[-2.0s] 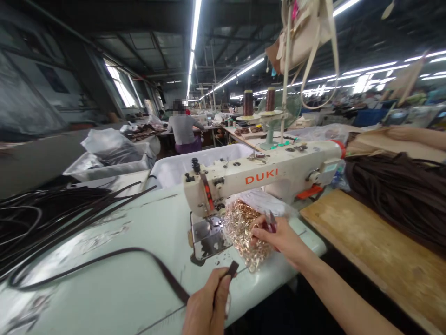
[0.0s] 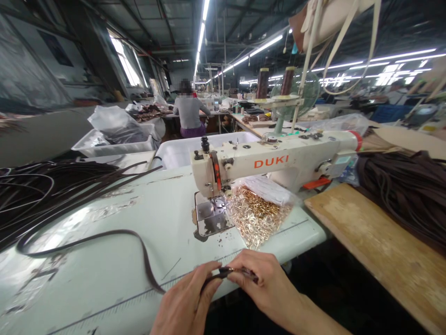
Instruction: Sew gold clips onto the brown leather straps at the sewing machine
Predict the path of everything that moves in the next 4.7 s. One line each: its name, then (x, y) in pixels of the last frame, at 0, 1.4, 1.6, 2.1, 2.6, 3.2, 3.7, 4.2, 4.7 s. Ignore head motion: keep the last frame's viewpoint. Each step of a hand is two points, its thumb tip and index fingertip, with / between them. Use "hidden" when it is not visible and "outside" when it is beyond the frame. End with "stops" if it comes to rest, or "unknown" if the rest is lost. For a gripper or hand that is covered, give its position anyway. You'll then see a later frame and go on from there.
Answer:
brown leather strap: (111, 233) (143, 202) (146, 197) (158, 184) (164, 183) (158, 187) (161, 186) (157, 189) (148, 188)
gold clip: (229, 271) hidden hidden hidden hidden (217, 218) (217, 213) (214, 214) hidden
metal thread snips: (248, 274) hidden hidden hidden hidden hidden hidden hidden (210, 229)
left hand: (217, 280)/(222, 269) (209, 214)/(213, 213) (208, 222)/(215, 219) (208, 214)/(216, 206) (207, 212)/(217, 203) (205, 214)/(217, 206) (207, 211)/(214, 205) (209, 205)/(211, 210) (209, 206)/(211, 209)
right hand: (230, 276)/(227, 278) (220, 217)/(218, 220) (220, 219)/(222, 222) (222, 215)/(218, 213) (221, 215)/(221, 214) (225, 214)/(224, 216) (228, 207)/(225, 208) (221, 213)/(221, 209) (221, 217)/(214, 215)

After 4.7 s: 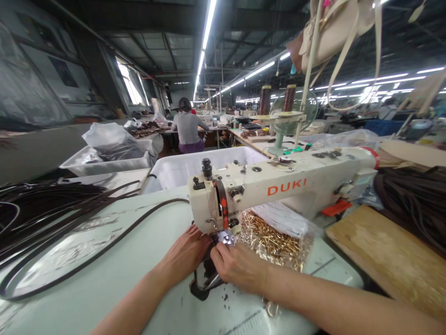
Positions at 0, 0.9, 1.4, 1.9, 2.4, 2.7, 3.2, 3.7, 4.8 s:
brown leather strap: (132, 225) (130, 226) (132, 226) (145, 228) (226, 293) (226, 289) (222, 287) (234, 274) (228, 282)
metal thread snips: (213, 281) hidden hidden hidden hidden hidden hidden (233, 258) (235, 264)
left hand: (211, 244)/(214, 247) (210, 242)/(212, 241) (210, 242)/(213, 242) (212, 242)/(212, 240) (217, 261)/(212, 268) (211, 252)/(215, 247) (202, 245)/(201, 243) (227, 301)/(224, 251) (225, 323)/(224, 263)
right hand: (226, 260)/(218, 258) (233, 238)/(229, 238) (233, 238)/(231, 240) (232, 238)/(231, 240) (225, 241)/(227, 234) (226, 248)/(225, 241) (227, 248)/(221, 241) (238, 255)/(225, 251) (242, 262)/(227, 260)

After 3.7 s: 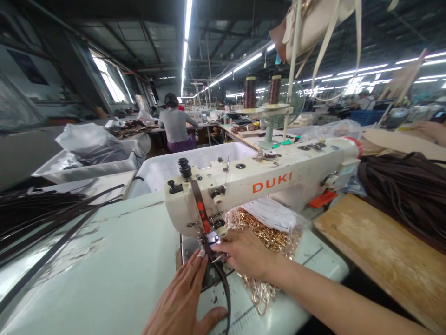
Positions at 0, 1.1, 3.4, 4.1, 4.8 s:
brown leather strap: (223, 276) (218, 285) (220, 284) (231, 319) (225, 306)
metal thread snips: (222, 260) (225, 265) (227, 268) (229, 270) (229, 272)
left hand: (217, 305)/(211, 254) (216, 327)/(212, 266) (212, 325)/(219, 282) outside/(217, 275) outside/(214, 277)
right hand: (227, 256)/(214, 253) (231, 263)/(216, 262) (227, 272)/(219, 269) (228, 268)/(217, 267) (226, 272)/(219, 270)

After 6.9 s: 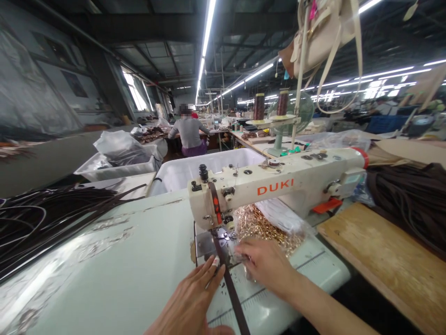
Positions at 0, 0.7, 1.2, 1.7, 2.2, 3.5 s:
brown leather strap: (229, 282) (228, 278) (222, 262) (217, 245) (214, 236) (179, 209)
metal thread snips: (240, 259) (245, 304) (245, 306) (245, 306) (244, 302) (242, 301)
left hand: outside/(225, 268) (230, 331)/(224, 267) (223, 298)/(225, 265) (220, 261)/(223, 257) (213, 239)/(214, 238) (196, 249)/(212, 241)
right hand: (244, 256)/(233, 251) (238, 290)/(233, 286) (240, 293)/(233, 289) (240, 292)/(231, 289) (238, 290)/(233, 289) (240, 291)/(236, 291)

